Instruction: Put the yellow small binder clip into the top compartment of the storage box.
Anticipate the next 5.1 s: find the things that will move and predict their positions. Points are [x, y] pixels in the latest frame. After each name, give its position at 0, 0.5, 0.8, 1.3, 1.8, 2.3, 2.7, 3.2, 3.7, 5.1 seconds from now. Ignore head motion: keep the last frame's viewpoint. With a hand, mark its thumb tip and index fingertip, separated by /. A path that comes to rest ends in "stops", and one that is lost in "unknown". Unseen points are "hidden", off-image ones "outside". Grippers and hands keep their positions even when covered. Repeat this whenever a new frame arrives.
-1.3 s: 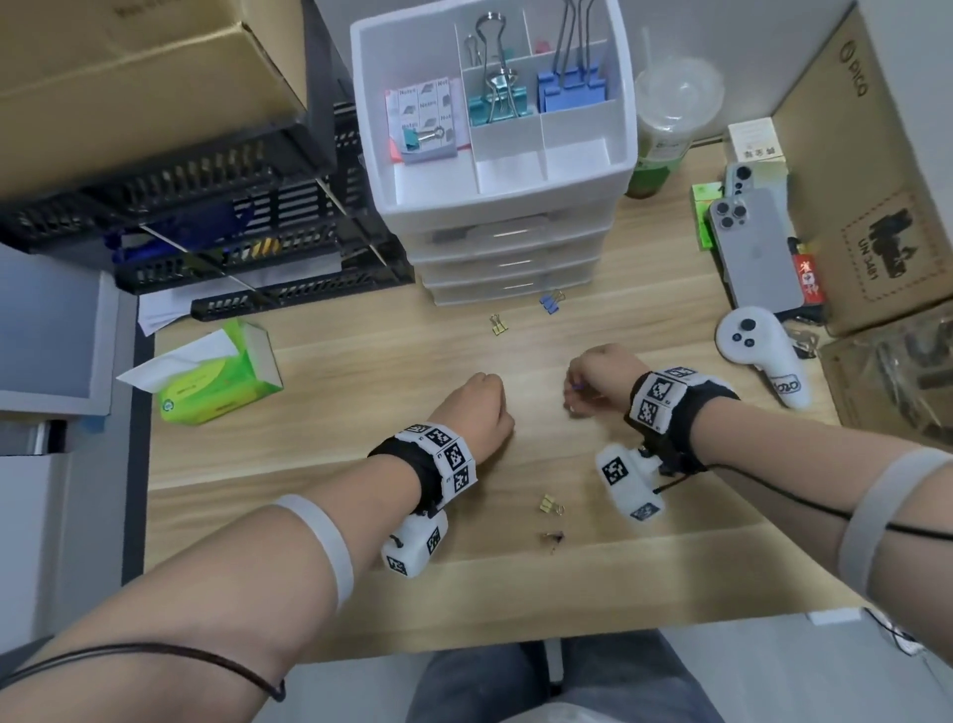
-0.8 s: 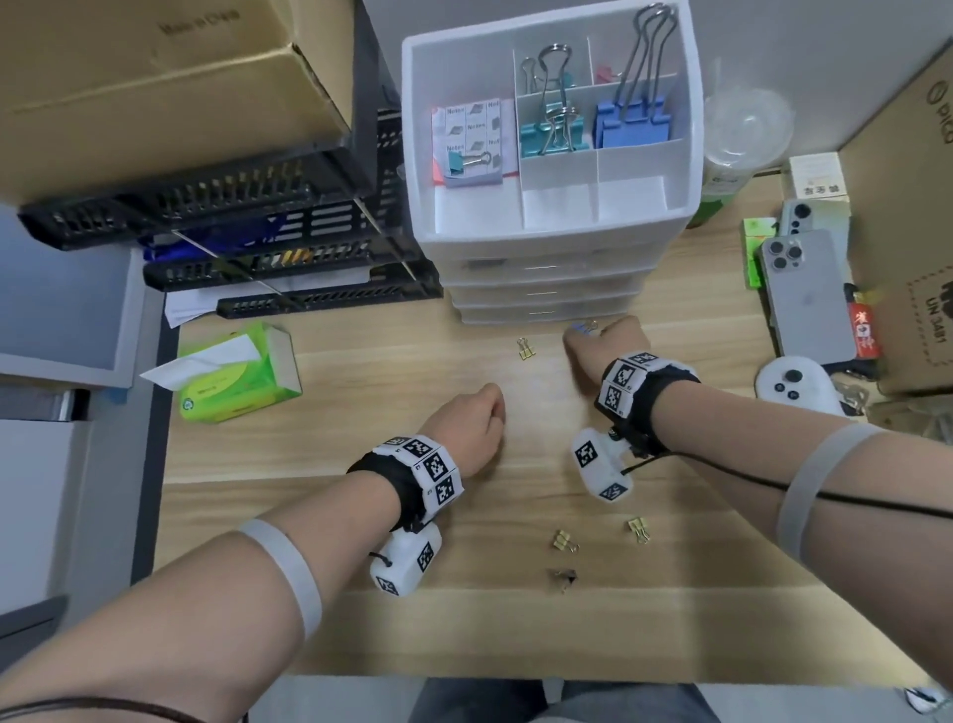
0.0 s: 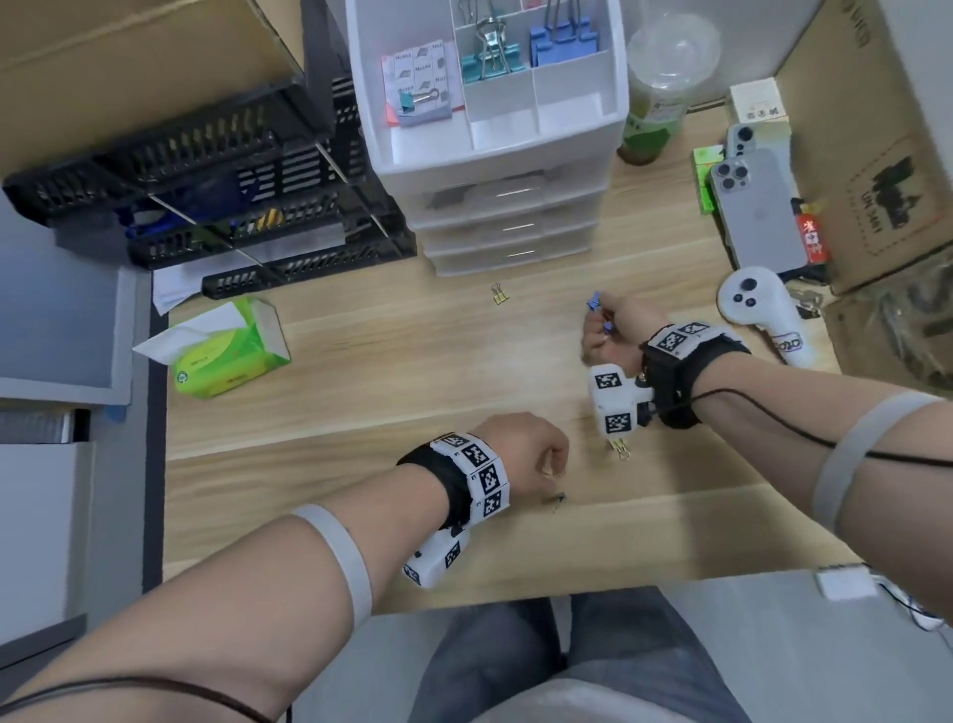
small blue binder clip: [596, 304] [612, 352] [609, 377] [610, 359] [633, 392] hidden hidden hidden hidden hidden
small yellow binder clip: [619, 447] [619, 447] [619, 447] [619, 447] [619, 447] [587, 414] [561, 387] [540, 340] [503, 290] hidden
left hand: [559, 487]/[558, 471] [559, 487]/[558, 489] [573, 400]/[562, 405] [587, 343]/[608, 352] [540, 386]/[545, 383] [562, 452]/[569, 450] [503, 363]/[508, 361] [502, 291]/[494, 288] [487, 295]/[494, 292] [495, 113]/[508, 90]
right hand: [593, 299]/[598, 311] [611, 348]/[609, 355] [598, 371]/[597, 368] [573, 338]/[558, 348] [607, 376]/[616, 382] [607, 453]/[654, 457] [566, 376]/[585, 384] [541, 327]/[554, 342] [504, 273]/[516, 287] [571, 83]/[563, 72]

